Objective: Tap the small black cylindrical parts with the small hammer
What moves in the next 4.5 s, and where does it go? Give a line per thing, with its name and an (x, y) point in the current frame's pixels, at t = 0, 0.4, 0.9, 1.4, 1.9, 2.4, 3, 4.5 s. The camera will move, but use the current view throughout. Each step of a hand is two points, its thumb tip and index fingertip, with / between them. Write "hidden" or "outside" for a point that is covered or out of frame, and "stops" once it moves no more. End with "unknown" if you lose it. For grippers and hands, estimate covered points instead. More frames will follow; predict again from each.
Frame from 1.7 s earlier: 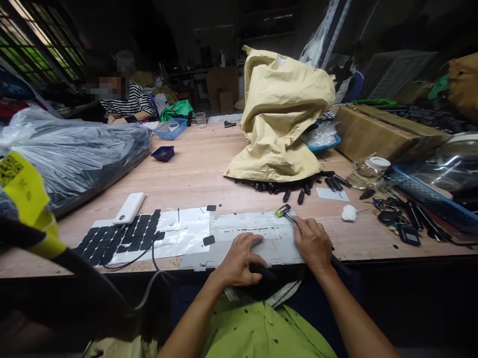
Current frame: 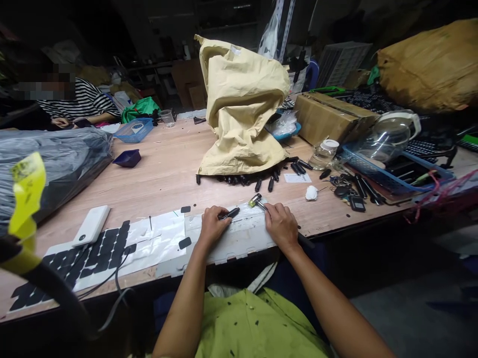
small black cylindrical part: (198, 179) (196, 180) (209, 188) (233, 202) (234, 197) stops
left hand: (227, 219)/(229, 215) (199, 183)/(189, 178) (210, 192)/(210, 192) (228, 205)/(230, 202) (233, 216)/(234, 212) (230, 214)/(234, 211) (235, 217)/(236, 214) (236, 217)/(238, 213)

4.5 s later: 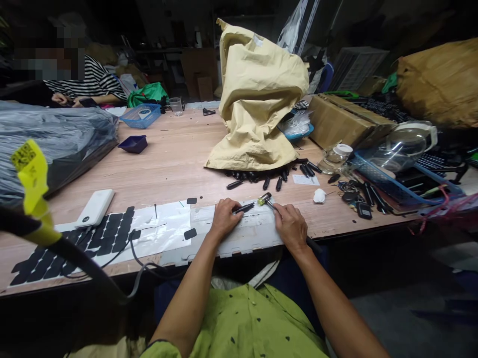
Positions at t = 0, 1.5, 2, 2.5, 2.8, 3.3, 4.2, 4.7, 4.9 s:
small hammer with yellow tip: (270, 205) (268, 205) (259, 209) (255, 212) (255, 211) (271, 203) stops
small black cylindrical part: (245, 208) (242, 210) (243, 209) (244, 209) (244, 210) (247, 221) hidden hidden hidden
small black cylindrical part: hidden hidden hidden hidden hidden hidden (233, 176) (234, 179) (241, 198)
left hand: (239, 212)/(241, 209) (237, 212)/(238, 208) (240, 213)/(241, 209) (241, 212)/(242, 209) (242, 212)/(243, 209) (243, 225)/(244, 220) (234, 180)/(232, 179) (233, 186)/(232, 186) (236, 205)/(237, 204)
right hand: (276, 210)/(271, 205) (273, 210)/(269, 204) (266, 214)/(258, 209) (259, 218)/(251, 211) (261, 216)/(253, 210) (277, 209)/(272, 202) stops

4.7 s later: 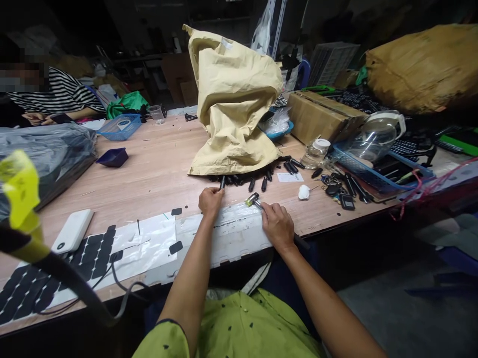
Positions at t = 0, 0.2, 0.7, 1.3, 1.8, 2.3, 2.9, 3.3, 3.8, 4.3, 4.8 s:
small hammer with yellow tip: (258, 205) (258, 204) (259, 204) (259, 203) (250, 213) (250, 213) (250, 215) (248, 216) (245, 216) (246, 213) (247, 212)
small black cylindrical part: (222, 184) (231, 203) (235, 211) (235, 210) (238, 212) stops
left hand: (222, 190)/(221, 190) (226, 210)/(227, 209) (231, 217)/(232, 212) (230, 216)/(232, 210) (231, 217)/(234, 211) (225, 218)/(234, 209) (230, 216)/(234, 211) (232, 215)/(235, 212) (234, 216)/(236, 212) stops
right hand: (264, 210)/(259, 205) (264, 210)/(260, 205) (265, 210)/(260, 204) (266, 209)/(260, 204) (255, 219)/(248, 214) stops

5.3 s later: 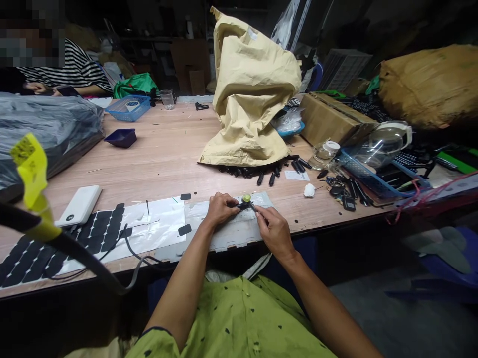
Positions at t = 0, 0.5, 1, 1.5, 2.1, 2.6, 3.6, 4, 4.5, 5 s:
small hammer with yellow tip: (253, 207) (274, 198) stops
small black cylindrical part: (243, 206) (241, 196) (226, 182) (217, 187) (218, 192) (219, 198) (229, 214) (231, 219) (230, 220) (234, 218)
left hand: (238, 210)/(240, 205) (238, 201)/(237, 200) (223, 189)/(222, 188) (216, 193)/(215, 194) (218, 193)/(222, 193) (220, 199)/(227, 192) (228, 216)/(231, 219) (234, 223)/(235, 220) (236, 224)/(233, 221) (237, 220)/(238, 217)
right hand: (258, 213)/(250, 207) (277, 204)/(272, 198) (274, 206)/(270, 199) stops

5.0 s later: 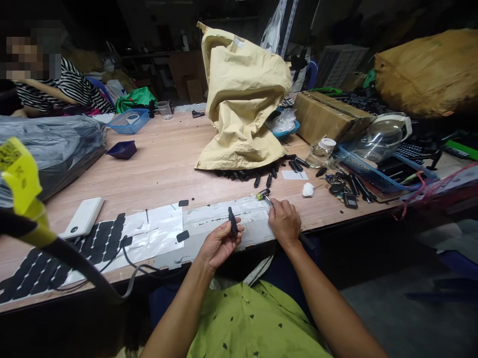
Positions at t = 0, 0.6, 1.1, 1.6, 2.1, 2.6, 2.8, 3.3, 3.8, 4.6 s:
small hammer with yellow tip: (268, 201) (280, 215) stops
small black cylindrical part: (233, 222) (232, 222) (236, 235) (225, 246) (232, 250) (234, 243) (232, 243) (234, 248) (237, 251) hidden
left hand: (236, 224)/(237, 221) (236, 222)/(230, 220) (237, 235)/(232, 229) (213, 211)/(220, 230) (218, 215)/(220, 233) (220, 214)/(220, 219) (215, 211)/(219, 217) (215, 211)/(222, 225) (216, 213)/(224, 227) (254, 252)/(253, 256)
right hand: (274, 207)/(270, 200) (250, 220)/(250, 213) (234, 243)/(240, 241) (224, 254)/(232, 247) (227, 256)/(237, 250) (232, 250)/(238, 251) (233, 252)/(241, 253) (232, 247)/(243, 262) (235, 249)/(247, 262) (236, 287)/(238, 297)

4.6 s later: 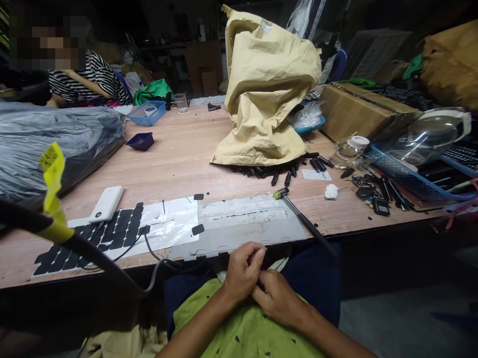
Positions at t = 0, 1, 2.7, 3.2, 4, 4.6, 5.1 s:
small black cylindrical part: hidden (248, 275) (265, 291) (262, 294) (270, 283) (268, 283) (265, 284)
left hand: (269, 251)/(267, 255) (251, 249)/(251, 259) (276, 295)/(279, 273) (279, 301)/(285, 279) (265, 283)/(275, 261) (260, 280)/(269, 259) (259, 275)/(269, 252)
right hand: (246, 283)/(248, 293) (243, 281)/(247, 283) unknown

